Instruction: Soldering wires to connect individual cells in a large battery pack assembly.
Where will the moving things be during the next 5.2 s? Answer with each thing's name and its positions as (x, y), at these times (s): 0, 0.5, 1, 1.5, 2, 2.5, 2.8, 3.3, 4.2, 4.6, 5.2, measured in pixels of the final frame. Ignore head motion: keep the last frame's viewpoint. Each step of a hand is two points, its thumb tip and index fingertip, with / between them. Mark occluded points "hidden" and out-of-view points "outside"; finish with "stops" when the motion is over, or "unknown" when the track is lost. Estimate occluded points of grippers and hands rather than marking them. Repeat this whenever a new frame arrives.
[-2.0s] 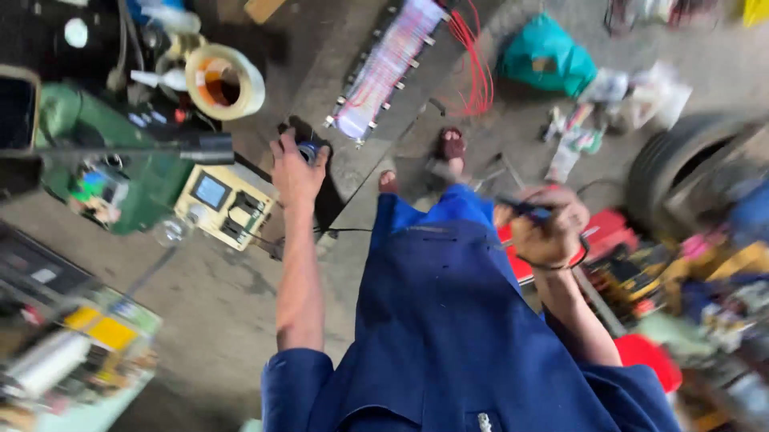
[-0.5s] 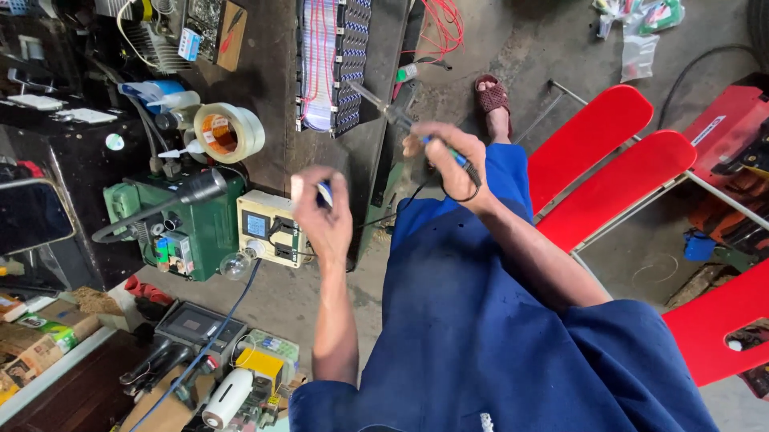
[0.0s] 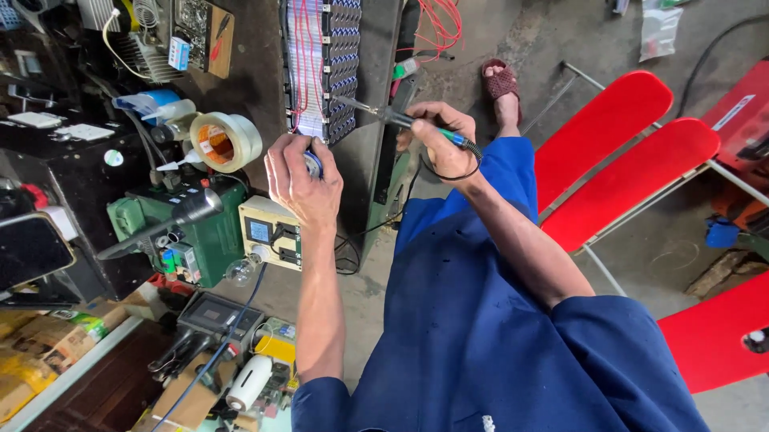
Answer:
blue solder wire spool: (311, 164) (309, 158) (309, 154) (310, 152) (310, 153) (311, 152) (312, 152) (311, 150) (313, 149) (314, 148) (308, 166)
left hand: (312, 139)/(310, 140) (314, 130)/(312, 131) (314, 125)/(312, 127) (315, 122)/(313, 123) (317, 123)/(316, 123) (317, 121)/(316, 121) (317, 120)/(317, 121) (319, 116)/(318, 118) (321, 116)/(320, 118) (321, 115)/(321, 117) (316, 134)/(315, 133)

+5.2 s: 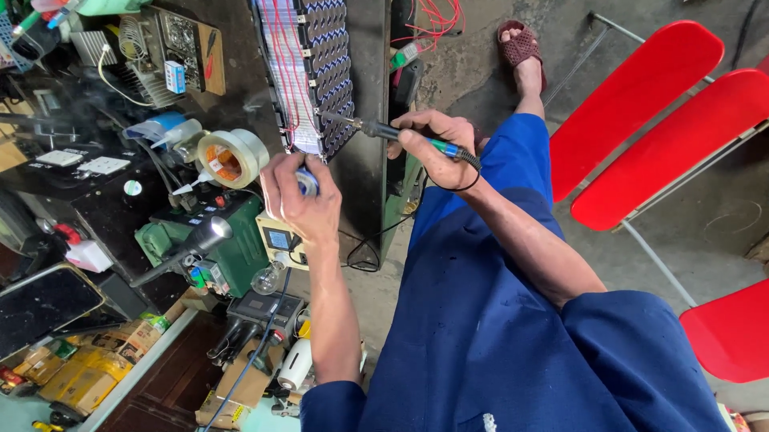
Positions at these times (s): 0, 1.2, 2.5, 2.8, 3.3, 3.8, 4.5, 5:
blue solder wire spool: (306, 181) (307, 161) (338, 200) (329, 198) (321, 197) stops
blue-handled soldering iron: (399, 134) (389, 136) (442, 167) (335, 226) (133, 92) (164, 71) (158, 77) (154, 80)
left hand: (305, 155)/(304, 155) (307, 132)/(307, 133) (342, 198)/(319, 194) (336, 203)/(301, 200) (361, 271)/(358, 261) (312, 250)/(312, 249) (305, 229)/(298, 233) (358, 228)/(353, 236)
right hand: (397, 134)/(395, 127) (391, 135)/(391, 128) (416, 201)/(407, 189) (284, 276)/(275, 269) (65, 135)/(62, 142) (105, 86)/(105, 86) unknown

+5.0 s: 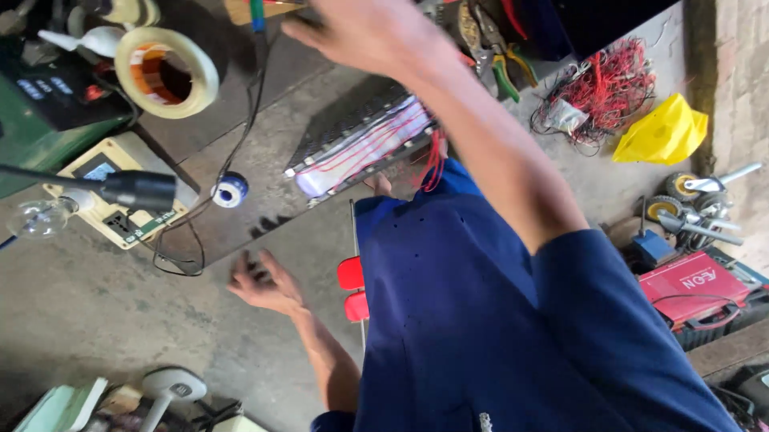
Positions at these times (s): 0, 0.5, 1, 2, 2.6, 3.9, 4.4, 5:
battery pack: (364, 142) (364, 142) (364, 142) (364, 142) (364, 142) (374, 144) (387, 141) (405, 133)
red wire lead: hidden hidden hidden hidden hidden (532, 85) (506, 59) (478, 78)
left hand: (262, 252)/(248, 252) (402, 228)/(401, 224) (460, 174)/(457, 175) (445, 185)/(443, 183) (450, 190)/(448, 186) (463, 88)/(487, 67) (497, 120)/(484, 74) (456, 114)/(451, 119)
right hand: (313, 35)/(349, 21) outside/(765, 163) (650, 110)/(652, 94) (553, 65)/(561, 58) (448, 91)/(446, 85) (554, 82)/(571, 90) (514, 28)/(526, 40) (493, 88)/(500, 85)

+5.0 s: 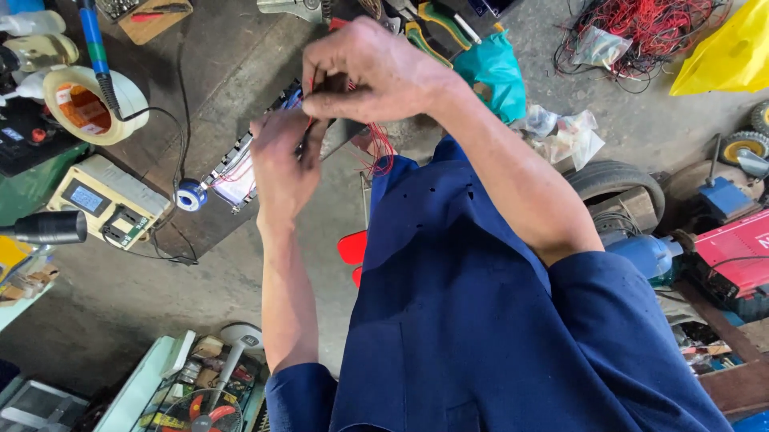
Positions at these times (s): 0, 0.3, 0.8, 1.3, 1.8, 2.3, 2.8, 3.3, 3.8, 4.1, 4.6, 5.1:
battery pack: (250, 162) (250, 162) (250, 162) (245, 163) (237, 168) (233, 169) (231, 163) (225, 164) (233, 165) (231, 166) stops
red wire lead: (312, 86) (296, 117) (276, 157) (260, 179) (254, 183) (243, 177) (232, 174) (219, 180) (223, 176) (216, 165) stops
left hand: (319, 122)/(314, 128) (291, 153)/(296, 138) (258, 171)/(267, 167) (268, 188)/(256, 180) (246, 190)/(246, 188) (235, 184)/(242, 189) (230, 179)/(239, 187) (212, 187)/(218, 193) (215, 175)/(214, 169) (207, 173)/(213, 162) (218, 168)/(219, 158) (220, 169)/(221, 158)
right hand: (303, 107)/(319, 99) (310, 80)/(320, 74) (290, 133)/(289, 132) (253, 171)/(259, 170) (255, 173)/(266, 173) (251, 170)/(234, 152) (241, 164)/(237, 164) (224, 169)/(237, 168) (220, 173)/(226, 171) (225, 172)/(229, 170) (219, 165)/(221, 166) (220, 171)/(218, 172)

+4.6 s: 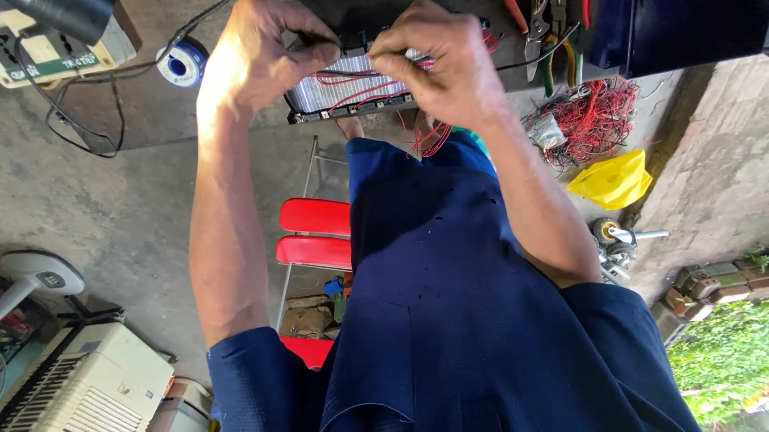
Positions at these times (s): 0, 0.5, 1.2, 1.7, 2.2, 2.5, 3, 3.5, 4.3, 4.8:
battery pack: (379, 74) (376, 70) (373, 64) (363, 68) (364, 68) (368, 68) (364, 67) (370, 67) stops
red wire lead: (356, 53) (353, 54) (344, 69) (339, 78) (337, 78) (339, 77) (342, 79) (339, 78) (347, 73) (346, 65)
left hand: (328, 55)/(339, 43) (331, 58)/(342, 46) (319, 73)/(334, 48) (302, 32)/(333, 44) (303, 32)/(332, 46) (300, 32)/(333, 47) (310, 72)/(332, 46) (309, 66)/(327, 46) (333, 57)/(334, 49) (336, 71)/(334, 47)
right hand: (369, 55)/(372, 59) (366, 63)/(366, 63) (367, 70)/(376, 73) (371, 73)/(382, 70) (365, 71)/(373, 69) (366, 66)/(375, 71) (364, 69)/(373, 71) (362, 70)/(371, 71) (360, 69)/(371, 70) (364, 64)/(371, 70)

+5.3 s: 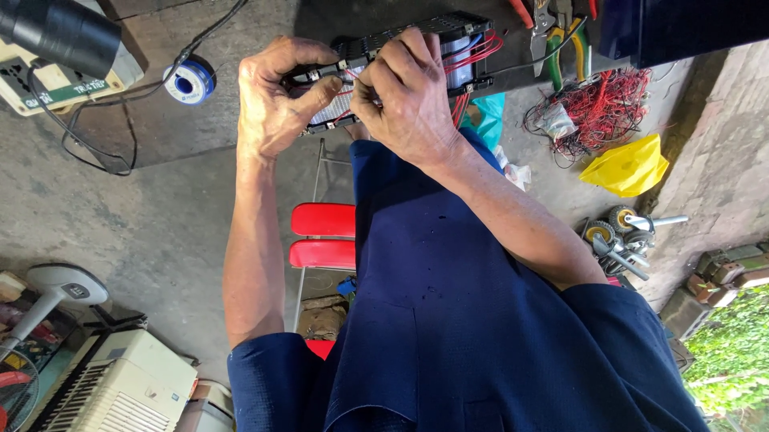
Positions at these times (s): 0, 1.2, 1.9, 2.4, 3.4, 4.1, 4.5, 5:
battery pack: (379, 74) (388, 67) (392, 67) (392, 69) stops
left hand: (335, 82)/(335, 63) (342, 68)/(339, 66) (337, 56)/(335, 67) (342, 59)/(342, 60) (340, 57)/(339, 63) (337, 69)/(343, 62) stops
right hand: (371, 75)/(378, 86) (365, 68)/(372, 85) (362, 72)/(375, 88) (360, 67)/(374, 84) (353, 67)/(368, 76) (354, 69)/(368, 79) (363, 64)/(373, 80) (364, 68)/(375, 88)

